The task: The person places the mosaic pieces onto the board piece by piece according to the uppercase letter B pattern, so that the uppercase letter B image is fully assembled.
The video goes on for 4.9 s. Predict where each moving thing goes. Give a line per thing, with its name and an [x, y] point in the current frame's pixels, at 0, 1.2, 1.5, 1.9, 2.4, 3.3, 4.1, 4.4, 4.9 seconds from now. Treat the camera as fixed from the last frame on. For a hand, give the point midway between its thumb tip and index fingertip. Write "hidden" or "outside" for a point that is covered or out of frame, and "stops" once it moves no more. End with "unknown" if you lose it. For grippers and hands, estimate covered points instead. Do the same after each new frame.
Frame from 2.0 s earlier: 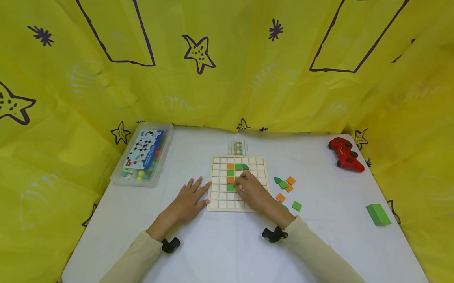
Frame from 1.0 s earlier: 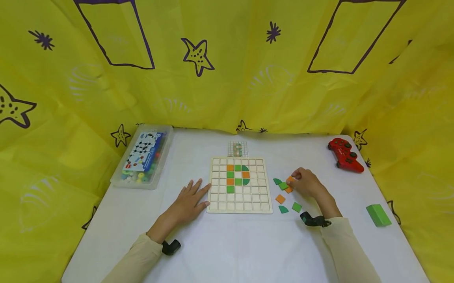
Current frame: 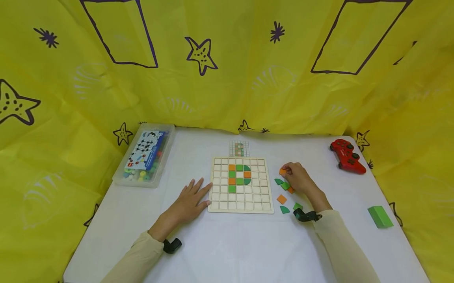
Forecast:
orange square tile: [283, 171] [241, 188] stops
dark green quarter-circle tile: [278, 182] [278, 182] [278, 182] [278, 182] [279, 179] [276, 180] [273, 179] [256, 186] [250, 189]
right hand: [287, 172] [244, 192] [243, 193] [257, 186] [281, 181] [279, 181] [275, 180] [260, 186] [252, 191]

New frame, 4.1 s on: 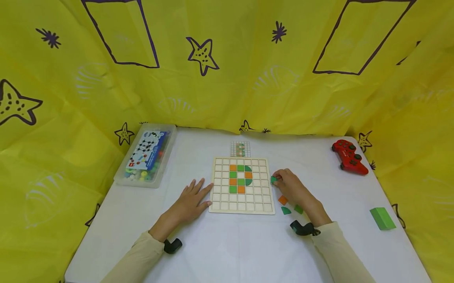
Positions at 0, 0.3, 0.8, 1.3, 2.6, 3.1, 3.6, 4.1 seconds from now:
dark green quarter-circle tile: [274, 180] [257, 186] [251, 189] stops
orange square tile: [293, 190] [293, 190] [293, 190] [293, 190] [295, 186] [296, 185] [266, 186] [234, 196]
right hand: [277, 180] [261, 186] [253, 191] [251, 192] [298, 187] [302, 187] [270, 187] [237, 199]

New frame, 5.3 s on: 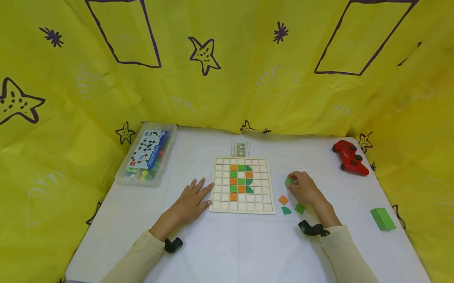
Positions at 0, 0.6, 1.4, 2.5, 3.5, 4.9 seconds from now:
light green square tile: [289, 182] [268, 188] [250, 197] stops
light green square tile: [300, 208] [300, 208] [300, 208] [300, 208] [287, 182] [234, 205]
right hand: [292, 183] [272, 189] [256, 202] [301, 208] [289, 184] [238, 210]

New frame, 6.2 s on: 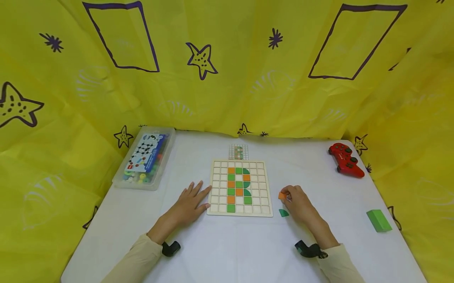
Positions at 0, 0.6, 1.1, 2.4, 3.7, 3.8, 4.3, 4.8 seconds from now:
orange square tile: [282, 196] [271, 185] [246, 201] [240, 208] stops
dark green quarter-circle tile: [283, 213] [283, 213] [283, 213] [283, 211] [283, 208] [281, 206] [256, 206] [247, 209]
right hand: [285, 198] [275, 185] [248, 203] [284, 215] [285, 210] [284, 209] [259, 208] [251, 213]

